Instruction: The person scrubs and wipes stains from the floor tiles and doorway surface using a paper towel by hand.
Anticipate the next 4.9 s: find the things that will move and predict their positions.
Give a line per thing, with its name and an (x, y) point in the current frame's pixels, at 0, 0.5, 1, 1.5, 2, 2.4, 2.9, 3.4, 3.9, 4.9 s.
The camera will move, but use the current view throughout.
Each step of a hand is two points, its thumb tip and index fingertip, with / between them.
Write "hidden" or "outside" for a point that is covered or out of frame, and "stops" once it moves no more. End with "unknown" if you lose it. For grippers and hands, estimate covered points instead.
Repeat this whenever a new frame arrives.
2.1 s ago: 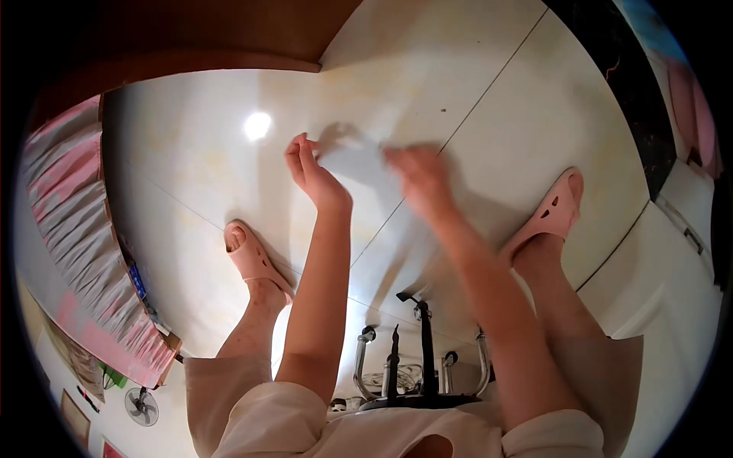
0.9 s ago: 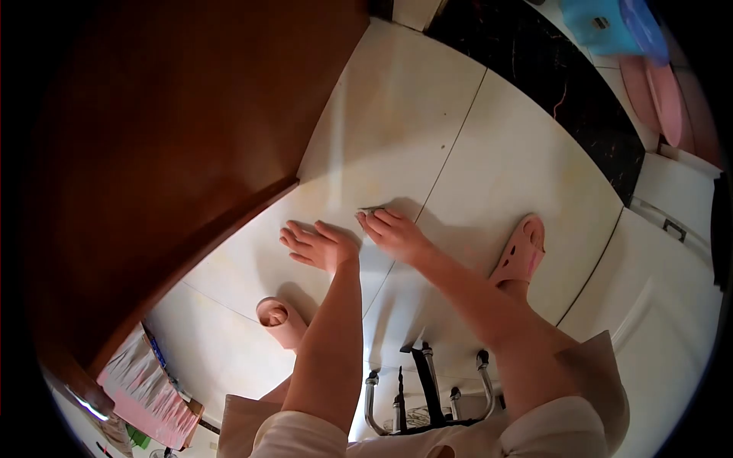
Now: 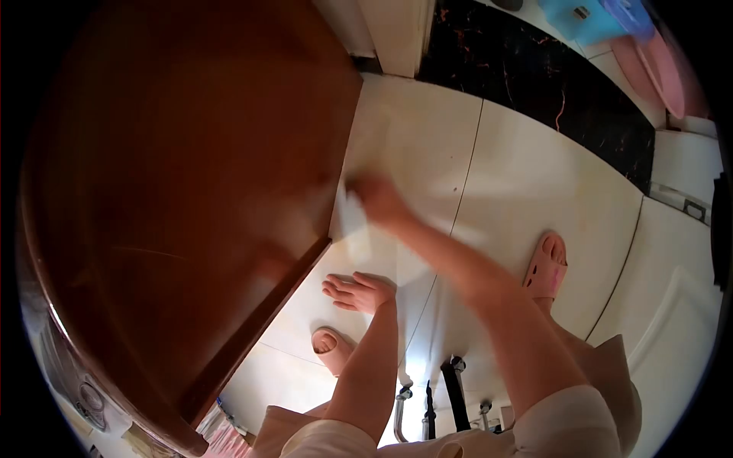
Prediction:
crumpled white paper towel: (353, 190) (422, 184) (456, 156) (346, 196) (436, 166) (459, 208) (490, 213) (476, 218) (474, 231) (500, 211)
right hand: (357, 187)/(349, 182) (429, 185)/(414, 178) (468, 163)/(452, 149) (350, 200)/(344, 188) (441, 179)/(425, 172) (472, 213)/(458, 205) (490, 220)/(490, 202) (474, 222)/(473, 210) (466, 219)/(470, 212) (495, 200)/(495, 203)

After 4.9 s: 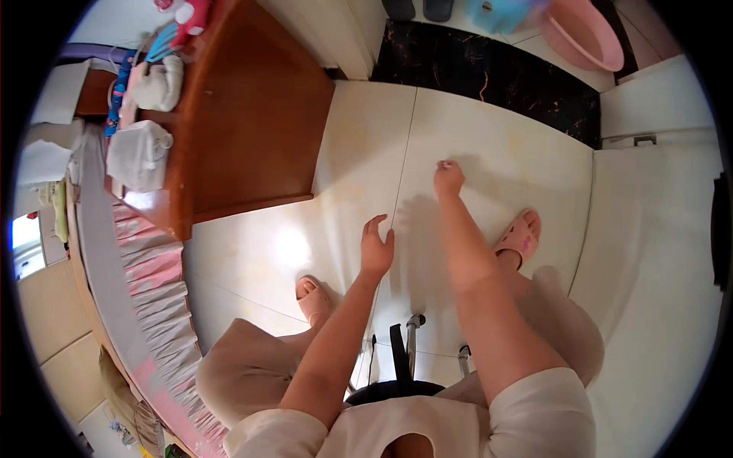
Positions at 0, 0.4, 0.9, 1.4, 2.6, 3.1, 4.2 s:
crumpled white paper towel: (442, 166) (467, 213) (464, 250) (481, 191) (544, 353) (493, 345) (563, 324)
left hand: (391, 228)/(383, 211) (400, 252)/(399, 238) (421, 259)/(416, 245) (409, 184)/(396, 162) (498, 321)/(511, 301) (422, 270)/(430, 251) (473, 266)/(475, 244)
right hand: (436, 157)/(437, 160) (471, 183)/(468, 185) (460, 232)/(462, 230) (480, 194)/(488, 184) (547, 354)/(547, 351) (491, 349)/(499, 344) (561, 328)/(567, 321)

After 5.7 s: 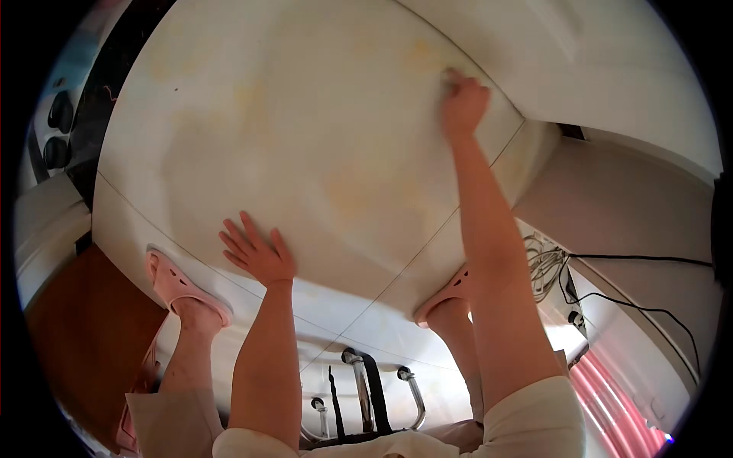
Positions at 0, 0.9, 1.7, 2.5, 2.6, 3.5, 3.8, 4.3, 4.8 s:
crumpled white paper towel: (449, 80) (439, 67) (339, 191) (466, 187) (411, 235) (343, 273) (303, 305) (278, 287) (263, 271)
right hand: (456, 83)/(449, 71) (448, 71)/(437, 59) (347, 200)/(336, 191) (470, 202)/(470, 182) (416, 246)/(411, 227) (357, 282)/(346, 272) (314, 305)/(302, 302) (288, 289)/(279, 286) (275, 275)/(262, 271)

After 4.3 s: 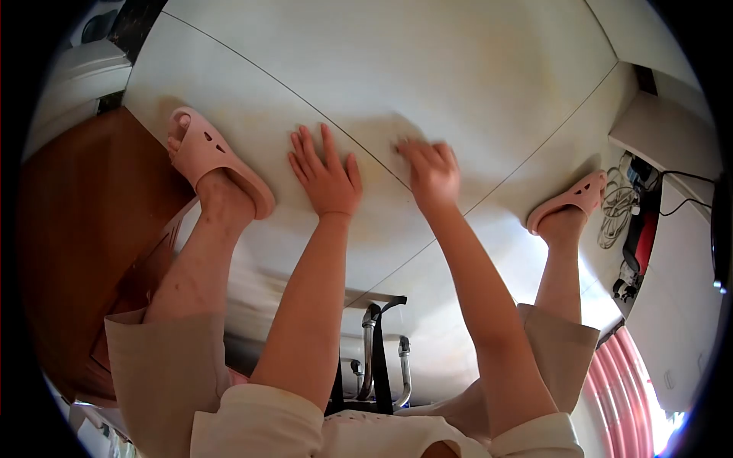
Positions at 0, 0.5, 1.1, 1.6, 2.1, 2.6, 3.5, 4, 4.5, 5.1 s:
crumpled white paper towel: (402, 148) (387, 123) (382, 107) (394, 132) (403, 147) (324, 103) (401, 176) (390, 120) (424, 96) (384, 107)
right hand: (415, 153)/(405, 145) (403, 130)/(388, 121) (400, 123)/(385, 112) (414, 142)/(398, 130) (417, 155)/(401, 144) (343, 120)/(329, 108) (413, 181)/(396, 169) (403, 129)/(386, 119) (439, 102)/(424, 88) (397, 119)/(382, 108)

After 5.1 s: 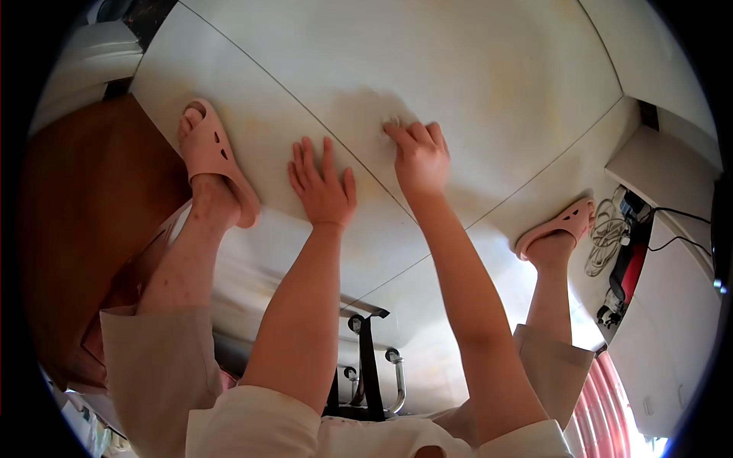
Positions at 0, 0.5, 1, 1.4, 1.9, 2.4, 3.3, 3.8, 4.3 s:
crumpled white paper towel: (394, 126) (401, 148) (404, 147) (402, 146) (395, 187) (413, 143) (553, 108) (556, 69) (520, 68)
right hand: (405, 139)/(392, 127) (412, 160)/(396, 150) (416, 161)/(399, 148) (419, 174)/(402, 161) (406, 194)/(389, 180) (424, 161)/(412, 139) (550, 119)/(550, 101) (560, 76)/(554, 59) (528, 77)/(517, 64)

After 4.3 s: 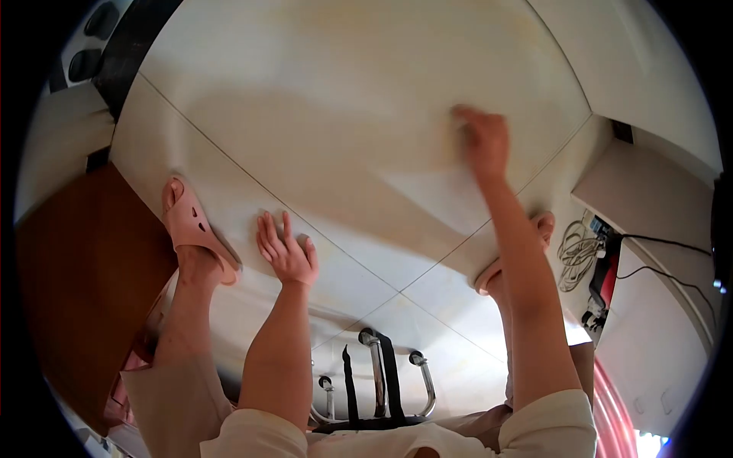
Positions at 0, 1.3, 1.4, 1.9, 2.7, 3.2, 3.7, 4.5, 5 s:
crumpled white paper towel: (460, 116) (403, 91) (303, 170) (395, 81) (200, 199) (252, 183) (310, 171) (275, 36) (301, 10)
right hand: (470, 124)/(457, 113) (408, 96)/(402, 89) (313, 174)/(303, 165) (402, 94)/(389, 73) (212, 196)/(199, 197) (265, 177)/(250, 179) (324, 168)/(304, 169) (302, 46)/(280, 43) (325, 19)/(303, 18)

